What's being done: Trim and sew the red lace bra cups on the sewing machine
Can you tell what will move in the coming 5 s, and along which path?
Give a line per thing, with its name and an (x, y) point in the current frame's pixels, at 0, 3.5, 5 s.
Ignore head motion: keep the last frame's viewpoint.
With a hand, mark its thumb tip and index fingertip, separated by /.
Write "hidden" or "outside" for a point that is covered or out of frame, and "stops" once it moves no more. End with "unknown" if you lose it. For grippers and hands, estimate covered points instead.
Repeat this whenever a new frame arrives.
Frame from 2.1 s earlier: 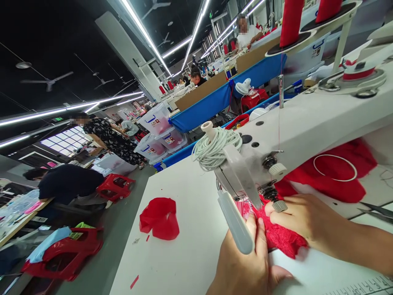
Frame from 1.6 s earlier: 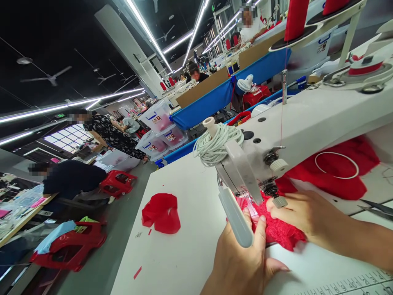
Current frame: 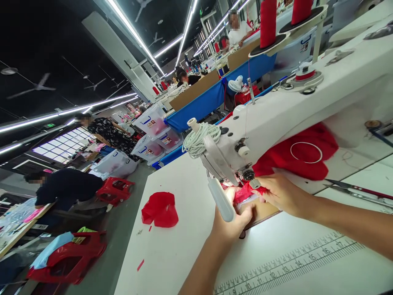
red lace bra cup: (247, 193) (253, 203) (243, 191)
left hand: (250, 205)/(246, 197) (276, 246)/(247, 201) (232, 200)/(244, 198)
right hand: (264, 191)/(267, 197) (261, 194)/(262, 202) (253, 188)/(264, 199)

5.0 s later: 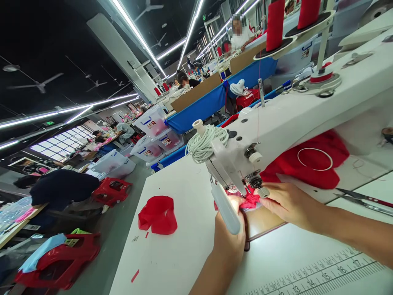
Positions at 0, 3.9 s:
left hand: (237, 208)/(249, 206) (285, 259)/(252, 205)
right hand: (260, 196)/(272, 208) (272, 204)/(273, 216)

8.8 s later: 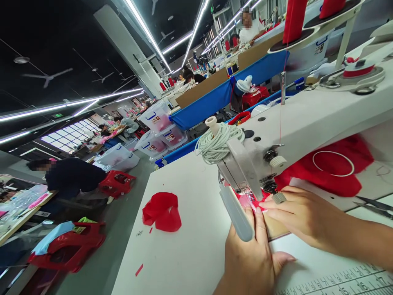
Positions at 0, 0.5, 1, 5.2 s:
red lace bra cup: (252, 202) (251, 202) (249, 199) (227, 207)
left hand: (296, 261)/(256, 210) (294, 255)/(255, 208) (289, 250)/(253, 200) (169, 281)/(175, 286)

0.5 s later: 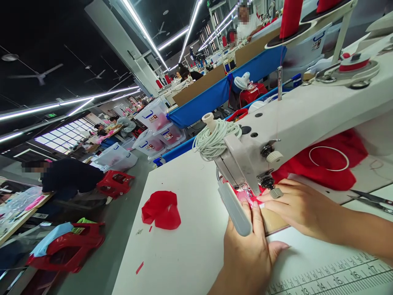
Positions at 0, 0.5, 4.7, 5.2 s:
red lace bra cup: (249, 198) (248, 196) (226, 204) (226, 204)
left hand: (291, 249)/(253, 205) (286, 244)/(251, 196) (170, 278)/(175, 283) unknown

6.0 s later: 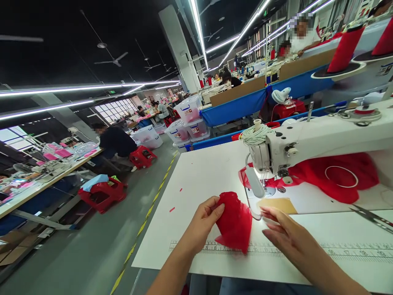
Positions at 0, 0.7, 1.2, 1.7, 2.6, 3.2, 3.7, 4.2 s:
red lace bra cup: (234, 221) (251, 241) (265, 245) (266, 244) (269, 239) (269, 242) (274, 251) (272, 251)
left hand: (226, 202)/(227, 213) (250, 250)/(252, 247) (232, 222)/(235, 231) (253, 228)/(250, 228) (268, 212)/(269, 211) (271, 209)/(267, 217) (277, 217)/(275, 219) (270, 211)/(272, 224)
right hand: (264, 225)/(259, 211) (255, 231)/(256, 234) (275, 222)/(277, 230) (285, 229)/(278, 218) (284, 221)/(282, 221) (282, 218)/(279, 221) (278, 215)/(271, 205) (275, 210)/(280, 229)

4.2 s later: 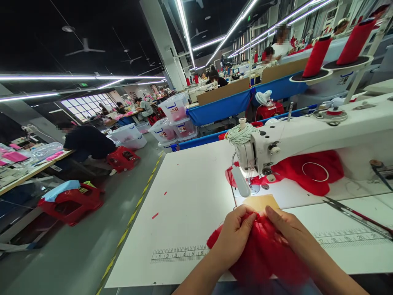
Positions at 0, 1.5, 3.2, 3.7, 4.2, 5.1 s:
red lace bra cup: (258, 250) (260, 232) hidden (225, 227) (254, 245) (263, 234)
right hand: (261, 210)/(266, 229) (275, 212)/(274, 223) unknown

